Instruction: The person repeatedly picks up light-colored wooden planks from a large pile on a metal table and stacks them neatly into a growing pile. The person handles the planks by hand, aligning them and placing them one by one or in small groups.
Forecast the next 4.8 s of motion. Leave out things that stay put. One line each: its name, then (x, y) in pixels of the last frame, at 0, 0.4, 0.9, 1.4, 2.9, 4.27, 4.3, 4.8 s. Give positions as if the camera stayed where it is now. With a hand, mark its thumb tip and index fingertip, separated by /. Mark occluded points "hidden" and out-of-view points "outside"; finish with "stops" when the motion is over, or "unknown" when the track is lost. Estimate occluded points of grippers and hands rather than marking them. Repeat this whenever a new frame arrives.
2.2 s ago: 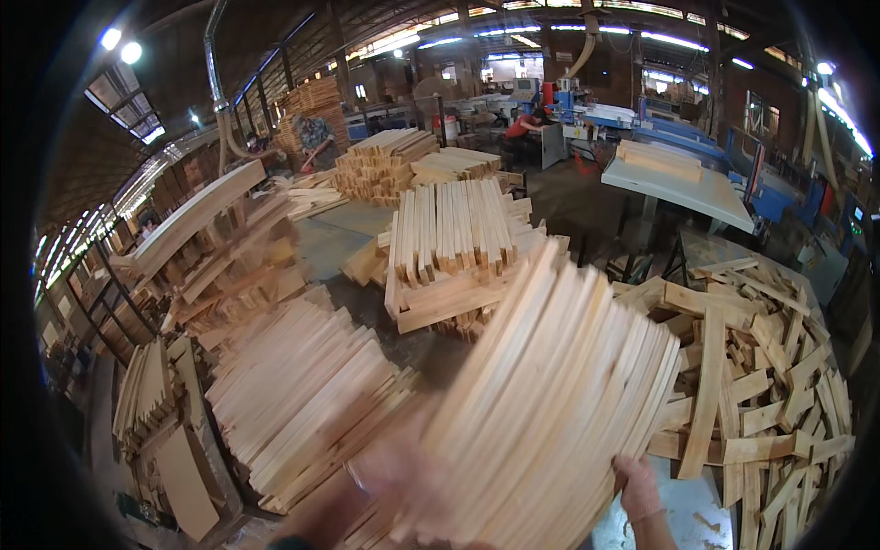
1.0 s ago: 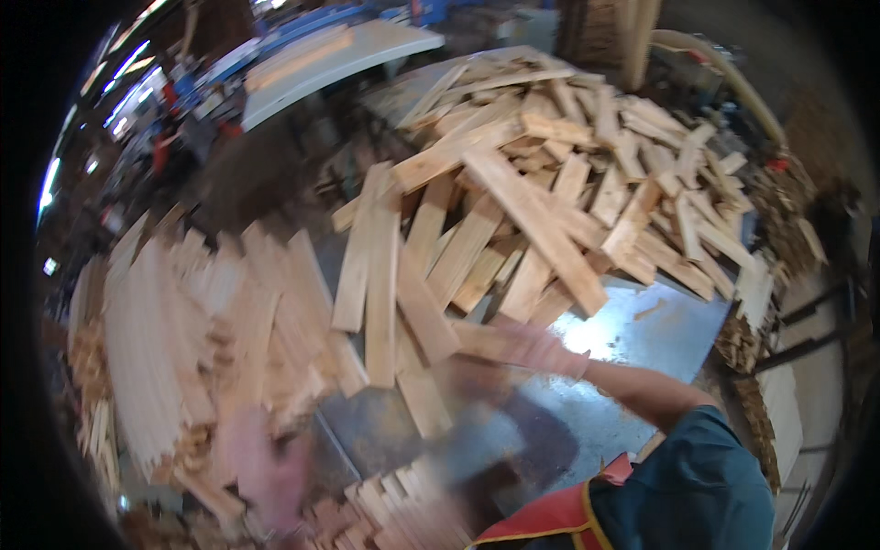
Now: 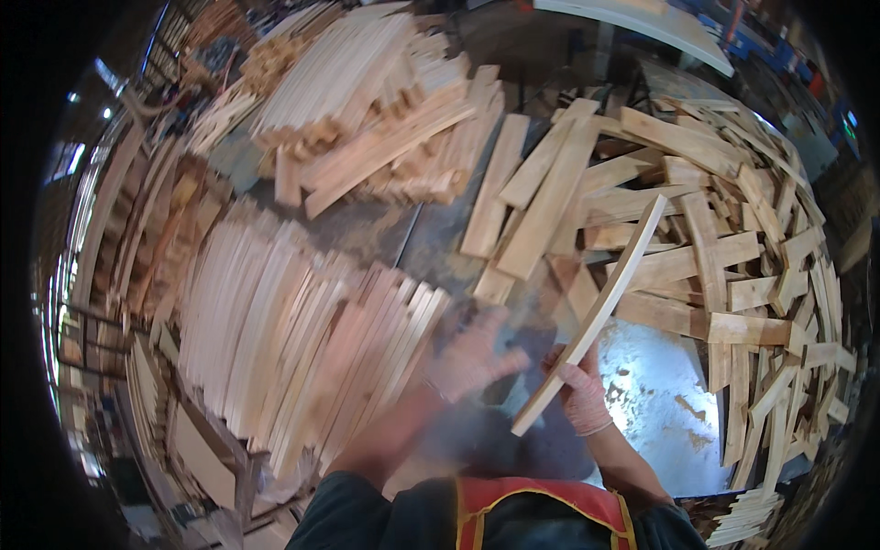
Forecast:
pale wooden plank: (594, 313) (439, 376) hidden hidden hidden hidden hidden hidden
small bunch of pale planks: (547, 192) (547, 192) (547, 192) (547, 201) (440, 365) hidden hidden hidden
pale wooden plank: hidden hidden hidden hidden (541, 238) (452, 381) (454, 381) (473, 356)
yellowish curved plank: (756, 331) (756, 331) (756, 331) (756, 331) (756, 331) (756, 331) (756, 331) (733, 328)
left hand: (515, 363)/(498, 306) (434, 475)/(425, 434) (462, 336)/(455, 295) (459, 259)/(440, 229) (450, 450)/(429, 411) (462, 482)/(460, 447) (460, 479)/(456, 446) (577, 342)/(578, 292)
right hand: (564, 371)/(581, 323) (429, 411)/(451, 396) (580, 235)/(586, 237) (545, 234)/(581, 209) (443, 389)/(462, 376) (439, 425)/(450, 399) (440, 426)/(444, 400) (754, 334)/(748, 336)

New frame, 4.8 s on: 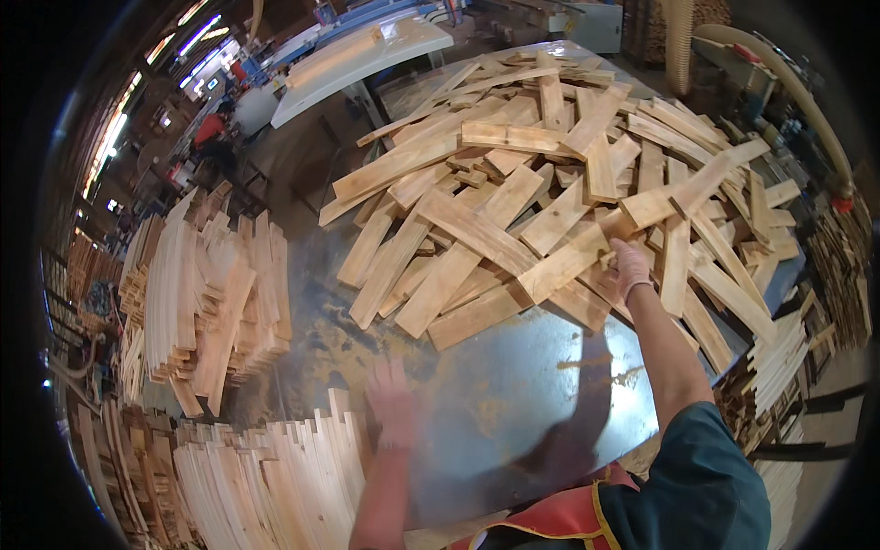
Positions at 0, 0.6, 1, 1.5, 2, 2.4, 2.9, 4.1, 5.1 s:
yellowish curved plank: (577, 257) (579, 341) (426, 385) (443, 445) hidden hidden hidden hidden hidden
pale wooden plank: (470, 250) (498, 369) (434, 460) (417, 478) hidden hidden hidden hidden hidden
tan wooden plank: (512, 256) (512, 256) (512, 256) (512, 256) (512, 256) (512, 256) (512, 256) (512, 256) (463, 456)
long pale plank: (718, 175) (718, 175) (718, 175) (718, 175) (718, 175) (721, 175) (618, 250) hidden hidden
pale wooden plank: (675, 261) (675, 261) (675, 261) (675, 261) (675, 261) (675, 261) (675, 261) (675, 261) (525, 416)
left hand: (428, 390)/(394, 355) (482, 474)/(484, 462) (453, 515)/(465, 510) (430, 522)/(449, 517) (424, 499)/(402, 489) (523, 436)/(503, 417) (569, 407)/(549, 378) (505, 478)/(474, 452) (494, 527)/(484, 505)
right hand: (613, 238)/(612, 243) (593, 342)/(580, 327) (494, 407)/(482, 373) (459, 466)/(454, 412) (447, 466)/(442, 461) (678, 200)/(674, 205) (605, 367)/(611, 333) (684, 262)/(692, 246) (529, 463)/(541, 403)

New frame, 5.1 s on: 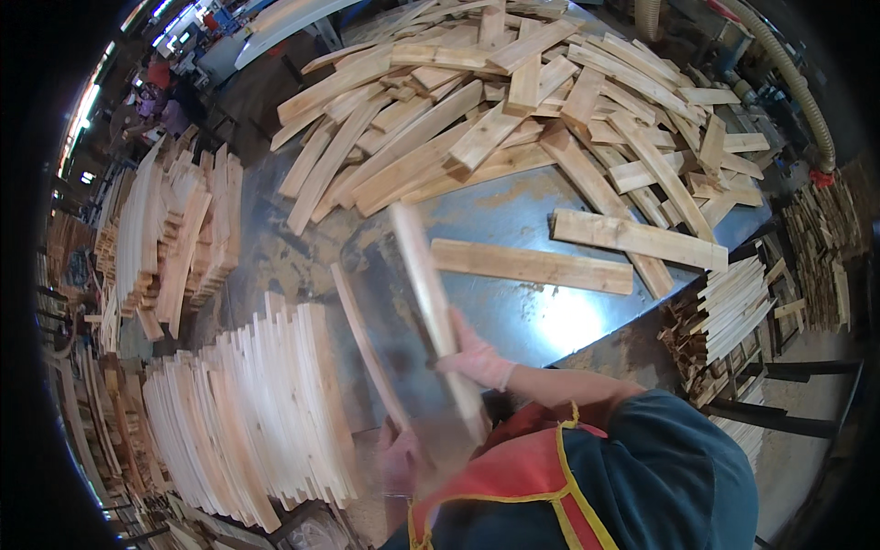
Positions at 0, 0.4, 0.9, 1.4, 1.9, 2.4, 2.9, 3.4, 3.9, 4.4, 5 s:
tan wooden plank: (371, 351) (317, 385) hidden hidden hidden hidden hidden hidden hidden hidden hidden
pale wooden plank: (437, 316) (335, 383) hidden hidden hidden hidden hidden hidden hidden hidden hidden
tan wooden plank: (531, 265) (531, 265) (531, 265) (531, 265) (531, 265) (383, 335) hidden hidden hidden hidden hidden
pale wooden plank: (639, 239) (639, 239) (644, 243) (535, 292) (546, 270) (540, 298) (730, 360) (731, 347) hidden hidden hidden
tan wooden plank: (605, 206) (605, 206) (605, 206) (488, 287) (340, 376) hidden hidden hidden hidden hidden hidden
yellowish wooden plank: (664, 172) (664, 172) (664, 172) (664, 172) (664, 172) (664, 172) (664, 172) (664, 172) (664, 172) (664, 172) (478, 318)
whitish wooden plank: (646, 170) (646, 170) (646, 170) (646, 170) (646, 170) (646, 170) (646, 170) (650, 173) (670, 188) (480, 333) (353, 375)
tan wooden plank: hidden hidden (716, 147) (716, 147) (716, 147) (716, 147) (716, 147) (716, 147) (717, 149) (673, 206) (593, 270)
left hand: (411, 437)/(403, 414) (363, 438)/(323, 424) (492, 393)/(474, 354) (513, 313)/(507, 292) (357, 409)/(329, 394) (395, 385)/(377, 366) (438, 326)/(419, 291) (632, 193)/(625, 156) (634, 233)/(624, 201) (497, 397)/(491, 382) (385, 440)/(350, 429)
right hand: (437, 365)/(455, 306) (362, 434)/(361, 427) (631, 261)/(635, 218) (535, 321)/(526, 277) (534, 288)/(536, 253) (519, 301)/(514, 274) (721, 363)/(721, 360) (736, 359)/(733, 359) (712, 156)/(712, 162) (633, 228)/(627, 227) (499, 358)/(495, 318)

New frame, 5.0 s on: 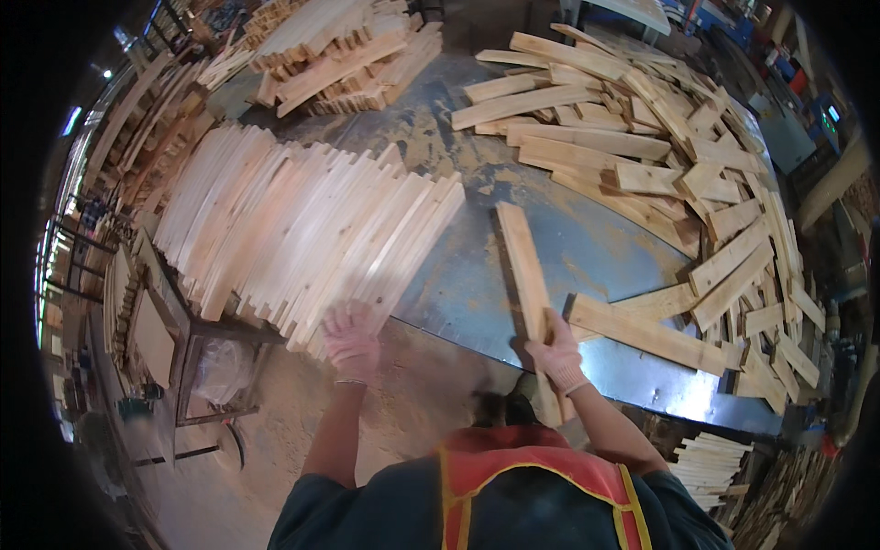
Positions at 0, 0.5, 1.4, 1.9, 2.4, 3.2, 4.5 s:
yellowish wooden plank: (532, 302) (480, 263) hidden hidden hidden hidden hidden
bundle of knotty pale planks: hidden hidden (395, 278) (418, 288) (406, 282) (434, 287) (477, 228)
left hand: (378, 333)/(361, 300) (466, 307)/(450, 284) (307, 345)/(316, 347) (347, 363)/(361, 365) (351, 286)/(350, 273) (251, 309)/(237, 288) (398, 245)/(383, 190)
right hand: (528, 342)/(548, 312) (640, 354)/(647, 318) (451, 266)/(449, 267) (451, 272)/(454, 268) (445, 278)/(449, 269) (433, 285)/(455, 281) (497, 243)/(505, 230)

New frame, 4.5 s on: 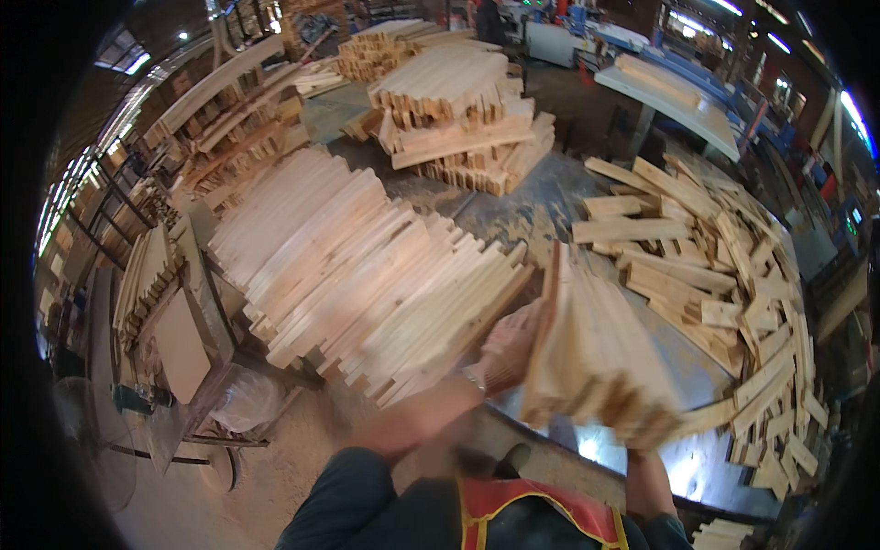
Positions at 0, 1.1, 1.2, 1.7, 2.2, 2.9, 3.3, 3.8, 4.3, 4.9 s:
bundle of knotty pale planks: (594, 344) (512, 374) (508, 368) (510, 361) (520, 369) (517, 363) (519, 355) (522, 228) (440, 76) (437, 68)
plank with dark brown edge: (546, 323) (486, 339) (477, 338) (401, 322) (355, 280) hidden hidden hidden hidden hidden
left hand: (543, 353)/(540, 298) (445, 416)/(438, 408) (438, 408)/(435, 395) (348, 353)/(359, 337) (330, 314)/(327, 291) (419, 434)/(415, 428) (478, 409)/(456, 377) (473, 293)/(441, 247) (394, 82)/(394, 84) (489, 184)/(499, 156)
right hand: (621, 364)/(619, 350) (549, 390)/(561, 374) (533, 380)/(553, 362) (457, 409)/(457, 357) (524, 387)/(540, 381) (562, 386)/(571, 373) (571, 368)/(570, 367) (577, 258)/(578, 250) (489, 63)/(482, 64) (614, 269)/(609, 266)

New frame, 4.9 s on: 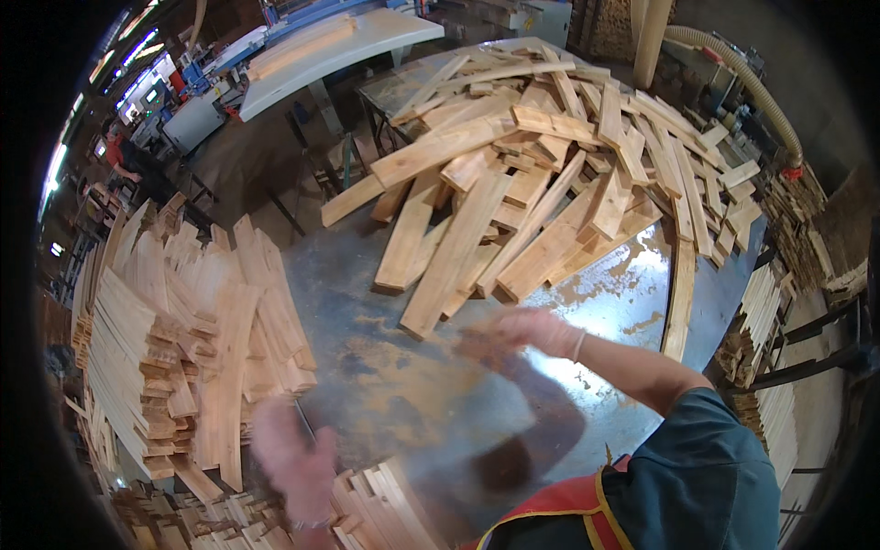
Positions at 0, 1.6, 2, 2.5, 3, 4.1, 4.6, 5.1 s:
wide yellowish plank: (447, 144) (447, 144) (447, 144) (447, 144) (447, 144) (516, 381) (467, 461) (432, 508)
pinkish wooden plank: (457, 247) (527, 333) (554, 410) (554, 410) (554, 410) (488, 319) (420, 384) (412, 477)
bunch of wide pale planks: hidden (592, 249) (580, 287) (580, 287) (580, 287) (562, 268) (578, 276) (568, 272)
left hand: (311, 432)/(277, 404) (588, 448)/(581, 433) (565, 538)/(553, 516) (546, 541)/(543, 524) outside/(433, 544) (529, 412)/(527, 405) (493, 480)/(468, 480) (488, 462)/(444, 448)
right hand: (503, 325)/(488, 320) (600, 320)/(596, 298) (610, 427)/(613, 389) (639, 394)/(632, 371) (606, 274)/(611, 257) (563, 271)/(581, 240) (573, 308)/(588, 273) (584, 277)/(593, 268)

